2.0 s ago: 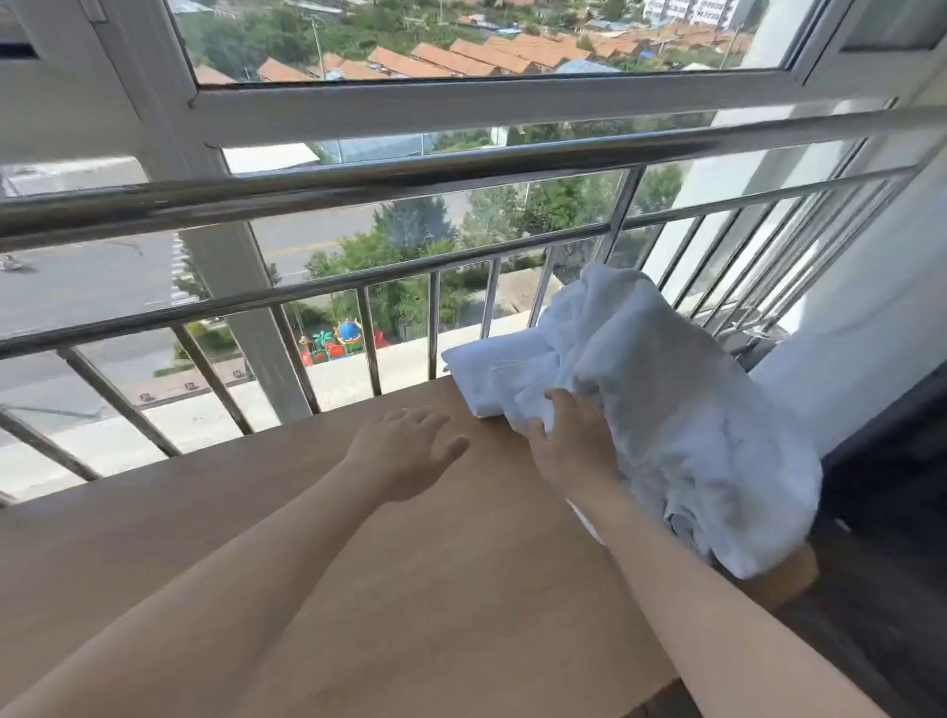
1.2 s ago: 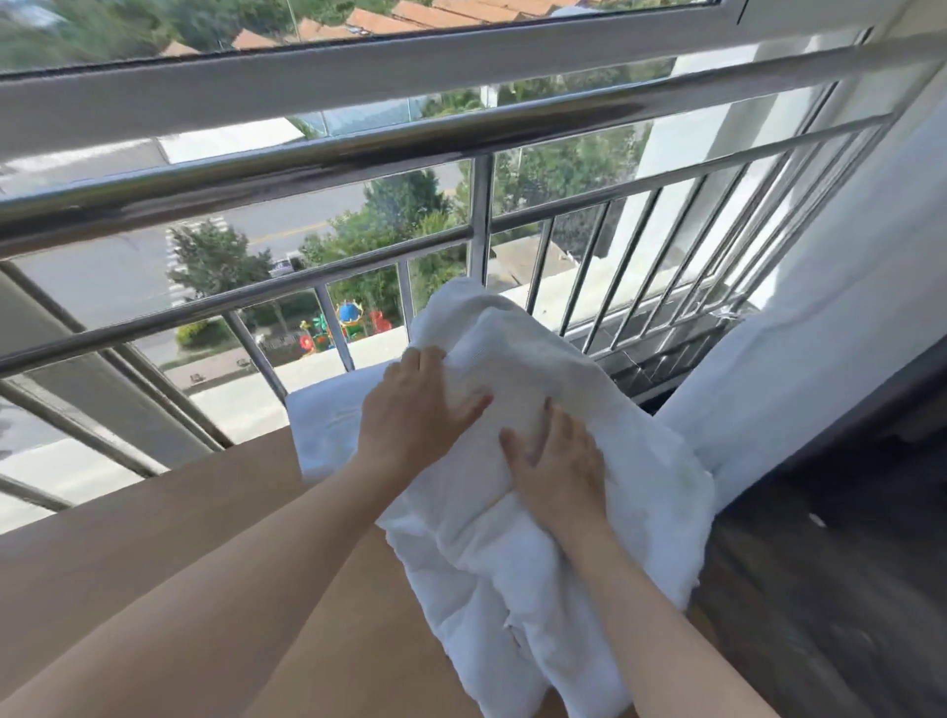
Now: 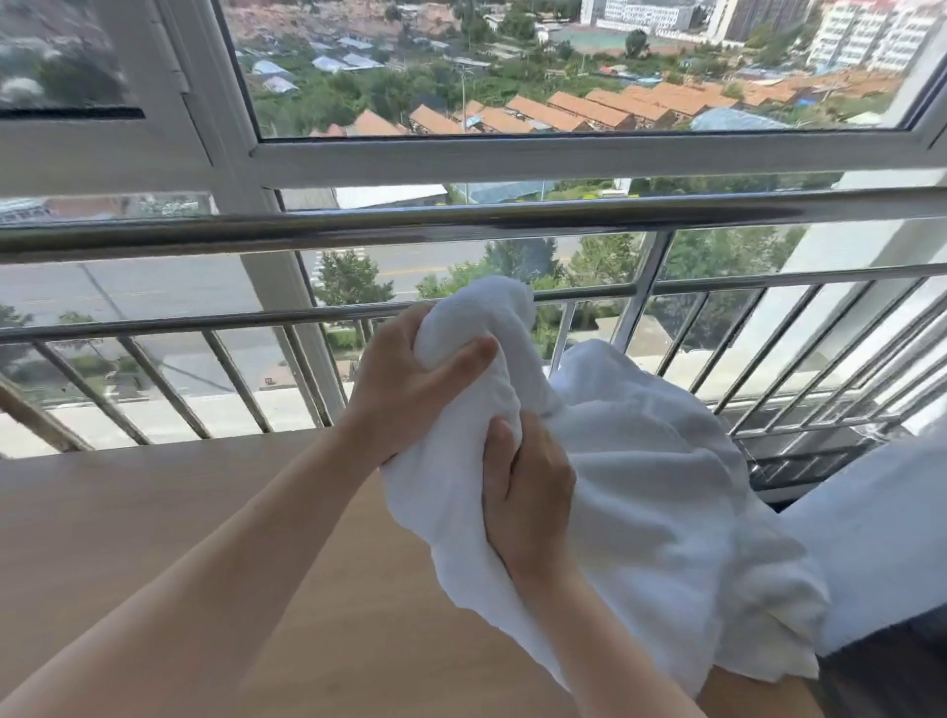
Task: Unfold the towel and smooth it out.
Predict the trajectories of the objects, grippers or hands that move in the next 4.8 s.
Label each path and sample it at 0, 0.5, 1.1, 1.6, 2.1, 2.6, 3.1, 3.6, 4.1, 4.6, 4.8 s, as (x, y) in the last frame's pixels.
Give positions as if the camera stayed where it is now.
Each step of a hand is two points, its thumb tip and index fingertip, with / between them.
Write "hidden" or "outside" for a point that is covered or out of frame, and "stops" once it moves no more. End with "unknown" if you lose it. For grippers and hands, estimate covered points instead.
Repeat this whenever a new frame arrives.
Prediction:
white towel with embossed hotel logo: (570, 496) (174, 667) (134, 623) (172, 611) (119, 639) (62, 673) (14, 665) (22, 660) (30, 659) (6, 660) outside
left hand: (486, 338)/(475, 329) outside outside outside outside outside outside outside outside outside outside
right hand: (508, 414)/(494, 436) (21, 592)/(96, 610) outside outside/(7, 641) outside outside outside outside outside outside outside

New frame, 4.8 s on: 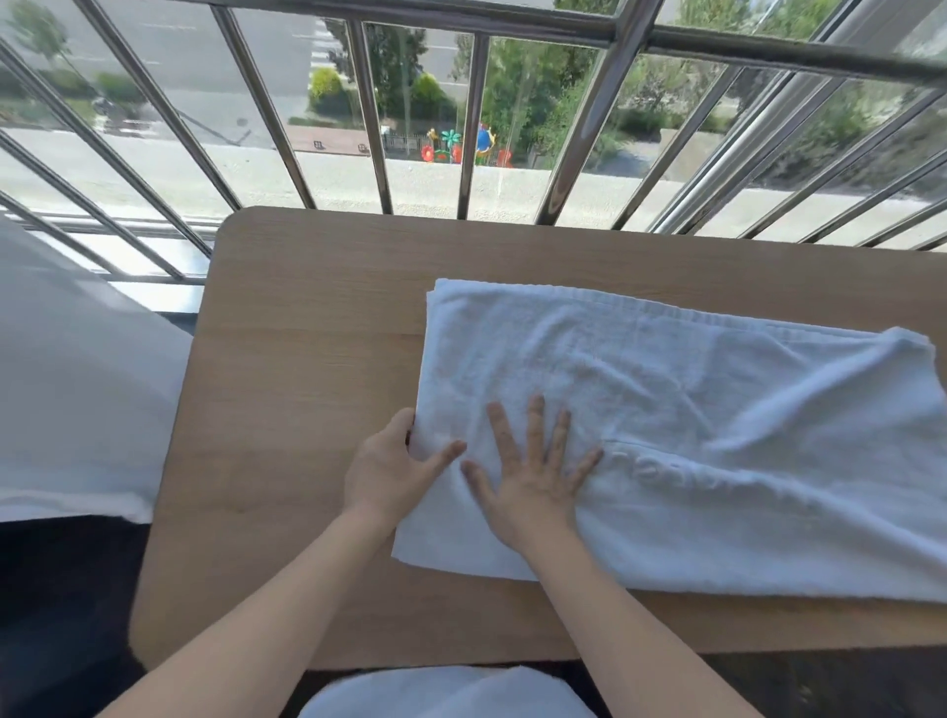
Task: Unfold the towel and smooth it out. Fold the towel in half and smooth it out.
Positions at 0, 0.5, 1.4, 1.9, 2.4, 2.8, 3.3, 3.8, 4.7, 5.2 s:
white towel with embossed hotel logo: (684, 441) (680, 443) (635, 437) (635, 437) (635, 437) (635, 437) (663, 439) (694, 431) (691, 424) (683, 423)
left hand: (462, 441)/(430, 443) (452, 492)/(429, 499) (704, 544)/(697, 483) (756, 527)/(725, 466) (822, 470)/(788, 430) (814, 363)/(798, 336) (833, 322)/(819, 308) (894, 380)/(864, 339) (943, 429)/(911, 384) (917, 492)/(898, 445)
right hand: (467, 459)/(502, 402) (492, 486)/(518, 428) (758, 534)/(756, 481) (832, 486)/(837, 450) (850, 407)/(851, 371) (887, 360)/(895, 329) (919, 349)/(923, 318) (932, 311)/(917, 320) (939, 365)/(932, 372) (937, 446)/(937, 416)

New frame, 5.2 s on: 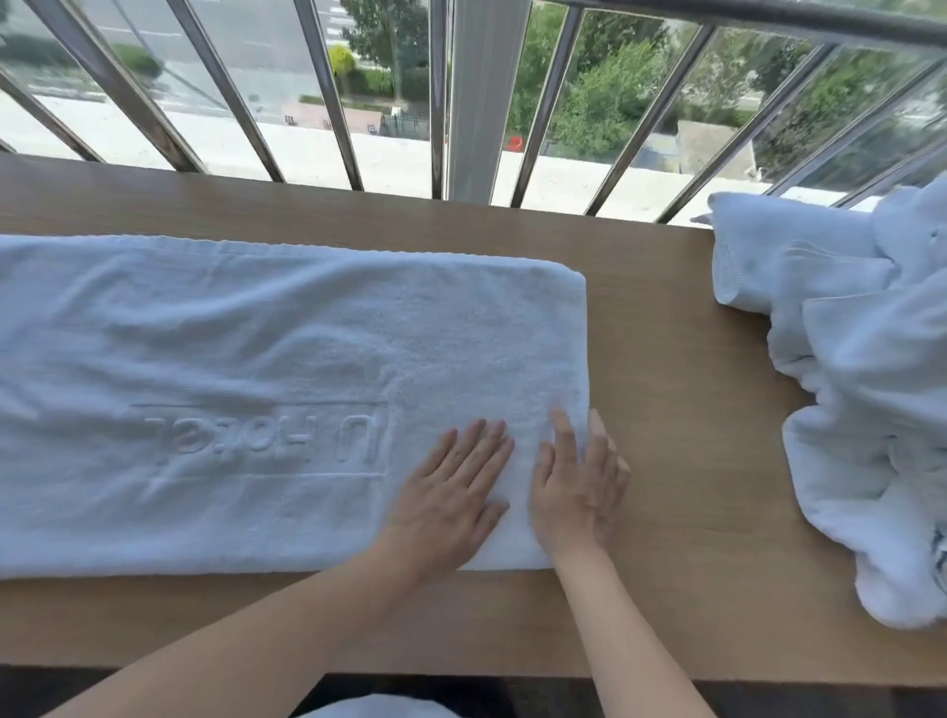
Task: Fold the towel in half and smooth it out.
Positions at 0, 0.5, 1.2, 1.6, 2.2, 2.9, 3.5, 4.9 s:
left hand: (500, 496)/(499, 440) (359, 415)/(355, 362) (396, 379)/(394, 323) (395, 379)/(394, 323) (336, 467)/(343, 409) (202, 386)/(230, 341) (273, 296)/(307, 262) (108, 278)/(119, 239)
right hand: (551, 445)/(563, 410) (387, 438)/(398, 396) (506, 307)/(528, 269) (417, 425)/(445, 370) (406, 451)/(449, 401) (226, 400)/(270, 353) (235, 399)/(273, 350) (227, 402)/(270, 350)

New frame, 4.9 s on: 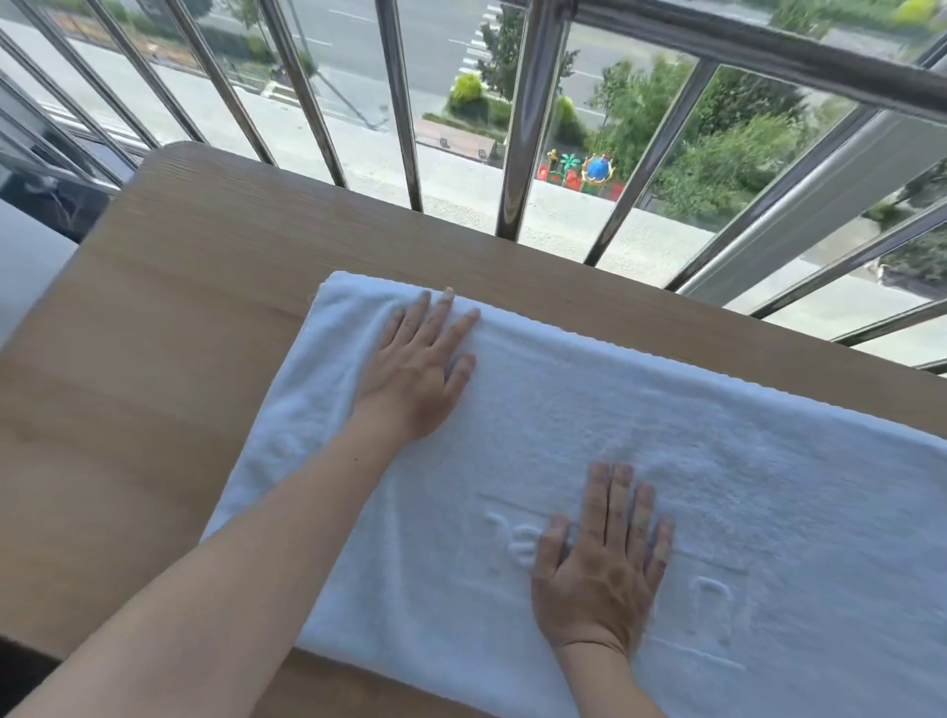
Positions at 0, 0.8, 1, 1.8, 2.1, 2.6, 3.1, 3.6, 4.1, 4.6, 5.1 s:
white towel with embossed hotel logo: (614, 533) (614, 533) (614, 533) (614, 533) (614, 533) (614, 533) (614, 533) (614, 533) (720, 562) (723, 557) (678, 561)
left hand: (464, 353)/(468, 308) (428, 392)/(402, 336) (496, 535)/(477, 467) (399, 510)/(389, 441) (345, 415)/(332, 353) (332, 549)/(319, 479) (490, 560)/(476, 479) (776, 606)/(783, 529) outside outside outside/(903, 435)
right hand: (567, 521)/(610, 469) (567, 520)/(610, 467) (567, 520)/(609, 467) (569, 523)/(611, 469) (571, 523)/(613, 470) (571, 523)/(612, 469) (572, 524)/(605, 472) (878, 678)/(892, 626) outside outside outside

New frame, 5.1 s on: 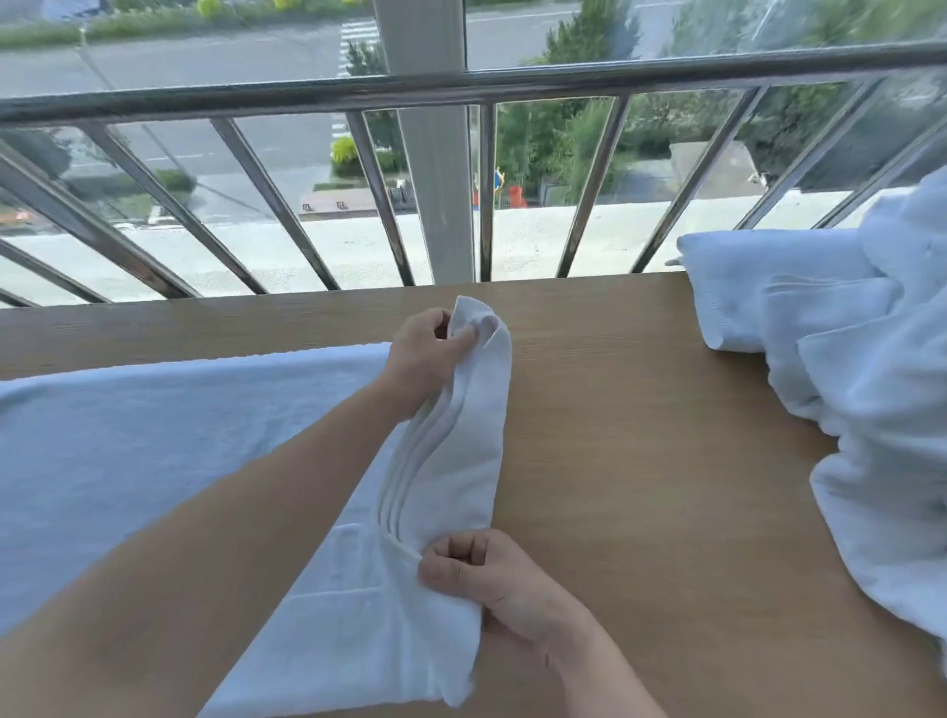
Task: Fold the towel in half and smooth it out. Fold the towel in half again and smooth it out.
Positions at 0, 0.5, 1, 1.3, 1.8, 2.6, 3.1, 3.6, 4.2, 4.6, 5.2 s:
white towel with embossed hotel logo: (237, 526) (76, 562) outside (12, 547) outside (24, 555) (108, 521) (166, 513) (167, 487) (164, 477) (154, 473)
left hand: (479, 321)/(463, 343) (92, 333)/(119, 363) outside outside outside outside (22, 469)/(13, 463) (138, 564)/(126, 501) (85, 400)/(86, 368) (85, 331)/(81, 326) (69, 366)/(80, 342)
right hand: (414, 562)/(430, 574) outside/(26, 668) outside outside outside (108, 523)/(131, 471) (151, 518)/(177, 461) (179, 552)/(202, 565) (221, 385)/(229, 350) (260, 316)/(255, 318) (233, 350)/(236, 319)

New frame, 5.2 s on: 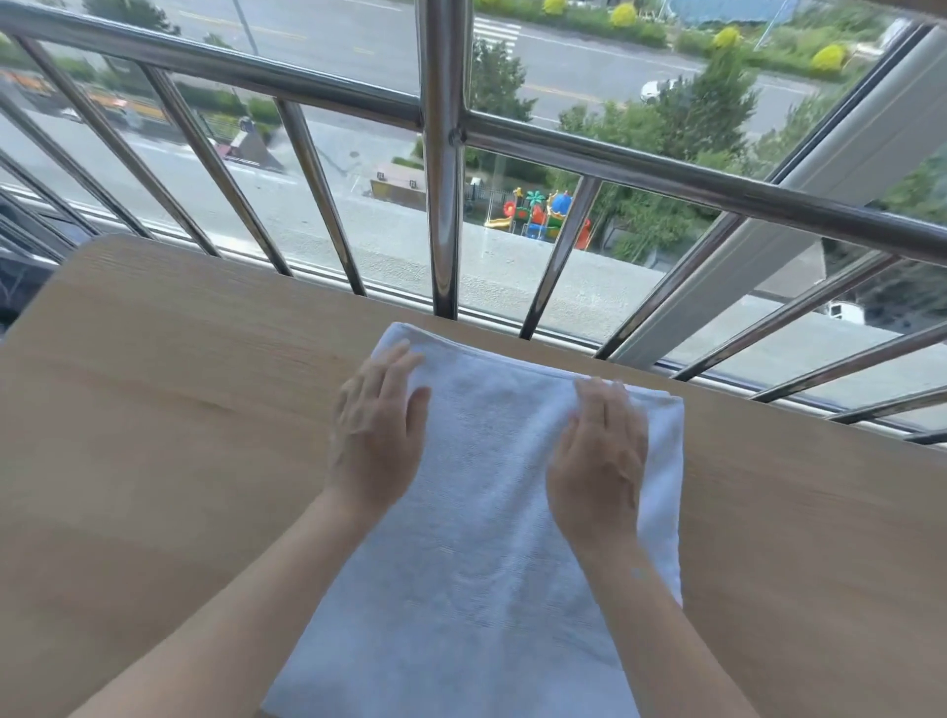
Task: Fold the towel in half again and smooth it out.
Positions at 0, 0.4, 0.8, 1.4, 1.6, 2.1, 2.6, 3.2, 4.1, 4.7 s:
white towel with embossed hotel logo: (488, 540) (488, 540) (488, 540) (488, 540) (488, 540) (488, 540) (488, 540) (488, 540) (470, 593) (461, 630)
left hand: (415, 390)/(418, 362) (437, 574)/(439, 502) (443, 576)/(439, 505) (505, 509)/(551, 478) (541, 440)/(579, 410) (445, 550)/(462, 484) (439, 352)/(442, 310) (413, 629)/(431, 548) outside/(337, 682) (303, 662)/(318, 571)
right hand: (583, 427)/(583, 390) (495, 544)/(502, 479) (605, 470)/(636, 422) (487, 622)/(541, 557) (487, 613)/(542, 553) (493, 618)/(544, 553) (497, 615)/(547, 550) (486, 620)/(524, 551) outside/(504, 687) outside

